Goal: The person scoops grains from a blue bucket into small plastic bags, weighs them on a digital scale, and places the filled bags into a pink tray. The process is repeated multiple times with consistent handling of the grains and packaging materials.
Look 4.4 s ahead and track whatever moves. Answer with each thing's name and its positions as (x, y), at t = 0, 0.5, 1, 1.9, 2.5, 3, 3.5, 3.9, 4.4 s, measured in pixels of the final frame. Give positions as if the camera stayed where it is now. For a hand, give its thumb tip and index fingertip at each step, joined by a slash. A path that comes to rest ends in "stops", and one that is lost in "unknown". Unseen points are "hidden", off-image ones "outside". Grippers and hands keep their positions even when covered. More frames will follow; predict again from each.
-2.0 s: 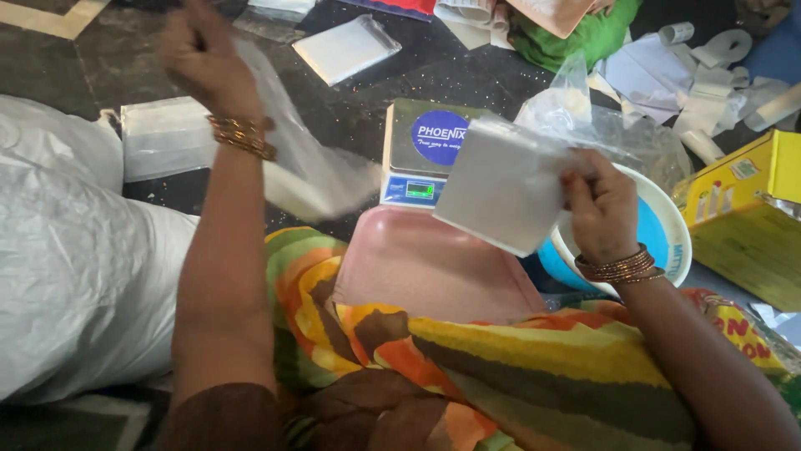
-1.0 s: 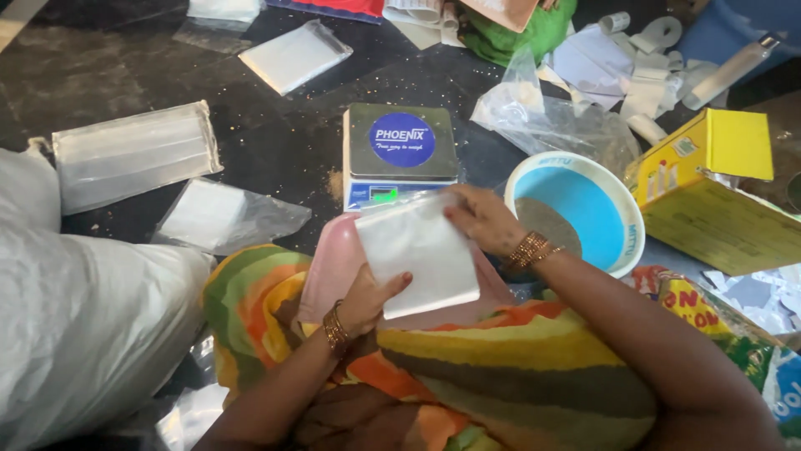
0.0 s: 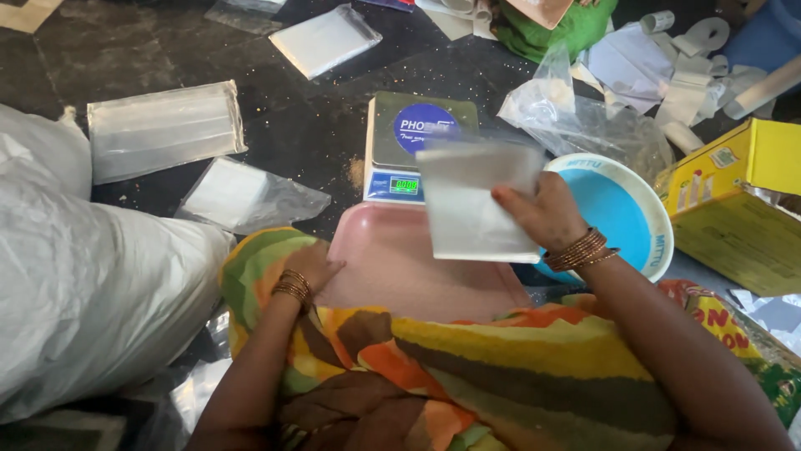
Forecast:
pink plastic tray: (413, 266) (404, 265) (304, 207) (269, 147) stops
blue bucket with white rim: (603, 219) (603, 219) (603, 219) (603, 219) (603, 219) (598, 218) (556, 224) (460, 238) (453, 235)
stack of small clear plastic bags: (482, 200) (480, 196) (502, 181) (500, 184) (439, 252) (430, 302) (434, 329) (416, 325) (462, 237)
left hand: (345, 263)/(324, 254) (329, 271)/(329, 267) (218, 249)/(216, 240) (297, 203)/(276, 185) (429, 255)/(436, 242) (417, 312)/(407, 305) (422, 332)/(427, 324) (392, 326)/(394, 323) (453, 237)/(451, 232)
right hand: (496, 196)/(521, 199) (494, 194)/(512, 196) (513, 185)/(519, 187) (510, 188)/(523, 204) (448, 244)/(460, 246) (519, 239)/(543, 207) (492, 270)/(496, 258) (459, 333)/(437, 319) (472, 247)/(476, 247)

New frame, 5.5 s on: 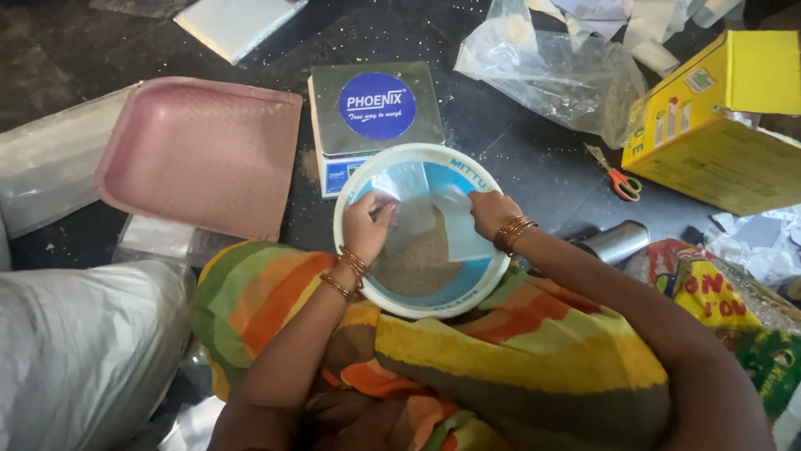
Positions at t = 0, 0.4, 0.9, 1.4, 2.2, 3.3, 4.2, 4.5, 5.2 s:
Phoenix digital scale: (376, 123) (376, 123) (376, 123) (376, 123) (376, 123) (376, 123) (376, 123) (373, 120) (395, 120)
single small clear plastic bag: (403, 190) (419, 231) (433, 264) (438, 268) (436, 266) (419, 227) (437, 259) hidden hidden
left hand: (392, 207)/(392, 204) (411, 225)/(417, 219) (433, 241)/(435, 237) (214, 205)/(140, 209) (198, 204)/(154, 215) (403, 235)/(391, 197) (316, 169)/(313, 171) (341, 174)/(307, 141) (367, 175)/(341, 125)
right hand: (471, 212)/(473, 201) (452, 225)/(442, 179) (453, 268)/(451, 267) (458, 266)/(460, 268) (456, 269)/(458, 269) (459, 229)/(456, 242) (458, 250)/(459, 251) (463, 253)/(464, 254) (463, 264)/(467, 268)

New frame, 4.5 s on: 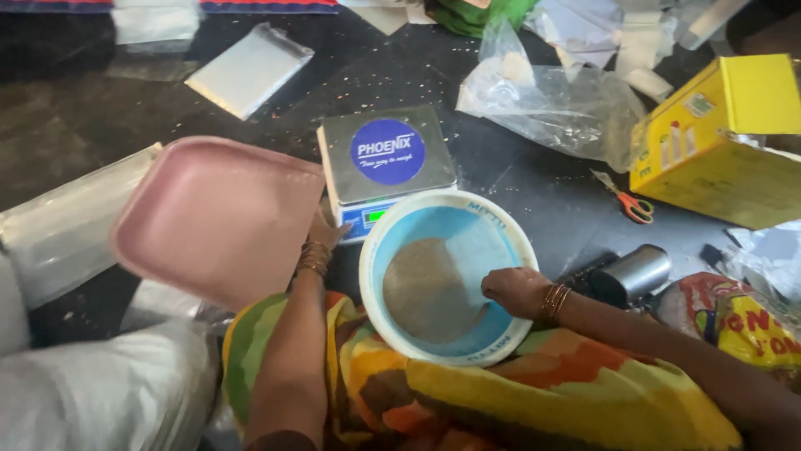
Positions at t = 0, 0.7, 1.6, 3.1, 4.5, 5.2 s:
pink plastic tray: (219, 219) (219, 219) (221, 219) (209, 185) stops
Phoenix digital scale: (388, 167) (409, 164) (441, 153) stops
left hand: (358, 220)/(323, 191) (384, 218)/(354, 171) (204, 270)/(171, 289) (336, 216)/(315, 196) (382, 189)/(382, 192) (306, 200)/(297, 200)

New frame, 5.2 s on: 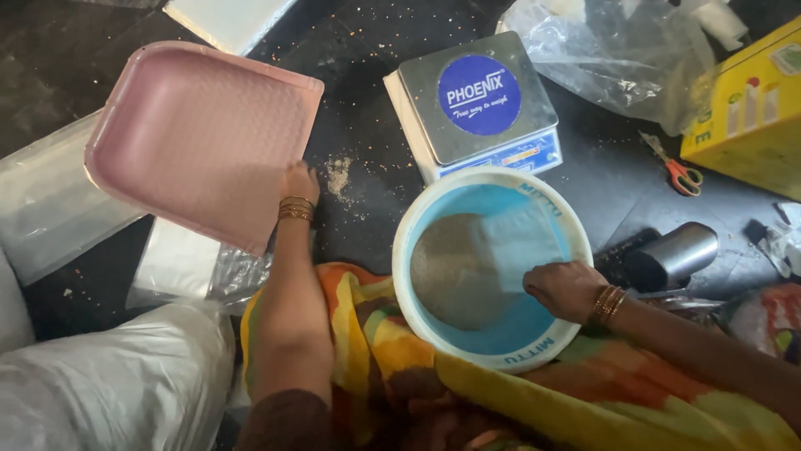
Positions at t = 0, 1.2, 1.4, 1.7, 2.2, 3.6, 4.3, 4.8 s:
pink plastic tray: (204, 143) (204, 143) (204, 143) (204, 143) (204, 143) (289, 179) (312, 201) (312, 201)
stack of small clear plastic bags: (521, 248) (510, 224) (509, 223) (515, 228) (550, 261) (558, 299) (580, 342) (597, 328)
single small clear plastic bag: hidden (486, 304) (484, 303) (484, 297) (484, 281) (477, 281) (472, 252) (479, 249)
left hand: (317, 160)/(307, 160) (346, 159)/(343, 158) (352, 157)/(347, 163) (321, 136)/(322, 153) (449, 209)/(451, 182) (244, 243)/(237, 245) (431, 255)/(421, 221) (459, 243)/(439, 246)
right hand: (532, 290)/(533, 291) (535, 300)/(532, 298) (533, 298)/(531, 297) (530, 293)/(534, 295) (526, 283)/(529, 287) (524, 272)/(522, 275) (522, 250)/(520, 251) (525, 249)/(519, 239)

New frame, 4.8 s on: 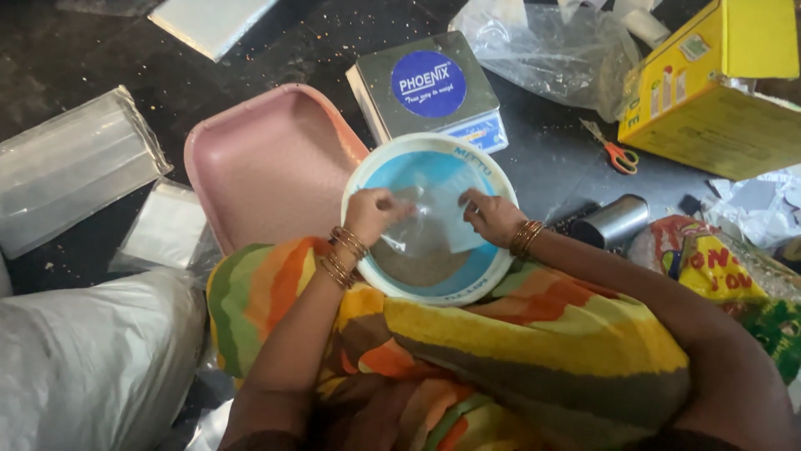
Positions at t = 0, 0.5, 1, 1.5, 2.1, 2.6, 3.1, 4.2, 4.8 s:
blue bucket with white rim: (429, 219) (429, 219) (429, 219) (429, 219) (429, 219) (429, 219) (429, 219) (429, 218) (415, 186)
single small clear plastic bag: (428, 215) (412, 206) (415, 209) (415, 211) (410, 230) (411, 210) (413, 211) (412, 207) (399, 181)
left hand: (409, 209)/(392, 213) (398, 194)/(394, 191) (397, 190)/(391, 187) (390, 198)/(399, 193) (395, 205)/(397, 202) (392, 201)/(395, 189) (393, 204)/(396, 192) (394, 198)/(396, 184) (390, 174)/(386, 161)
right hand: (469, 215)/(465, 207) (438, 262)/(441, 258) (397, 277)/(377, 254) (406, 288)/(401, 271) (404, 188)/(415, 198) (441, 220)/(446, 214) (436, 279)/(421, 272) (494, 224)/(489, 208) (485, 167)/(484, 156)

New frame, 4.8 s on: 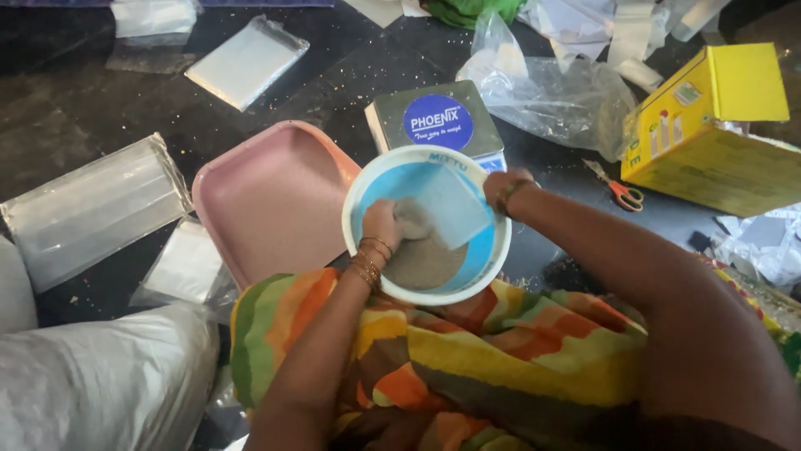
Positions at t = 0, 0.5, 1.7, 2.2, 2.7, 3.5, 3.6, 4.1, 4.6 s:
single small clear plastic bag: (412, 219) (405, 217) (400, 208) (403, 213) (407, 211) (404, 198) (406, 194) (402, 192) (397, 188)
left hand: (403, 212)/(399, 200) (388, 196)/(384, 186) (382, 192)/(381, 178) (395, 197)/(393, 184) (398, 196)/(397, 181) (384, 190)/(391, 170) (389, 190)/(389, 170) (383, 178)/(366, 164) (380, 179)/(383, 175)
right hand: (494, 205)/(493, 195) (405, 237)/(410, 238) (401, 251)/(404, 253) (422, 226)/(424, 229) (421, 169)/(414, 162) (392, 214)/(397, 196) (400, 203)/(403, 192) (409, 178)/(404, 175) (408, 187)/(400, 160)

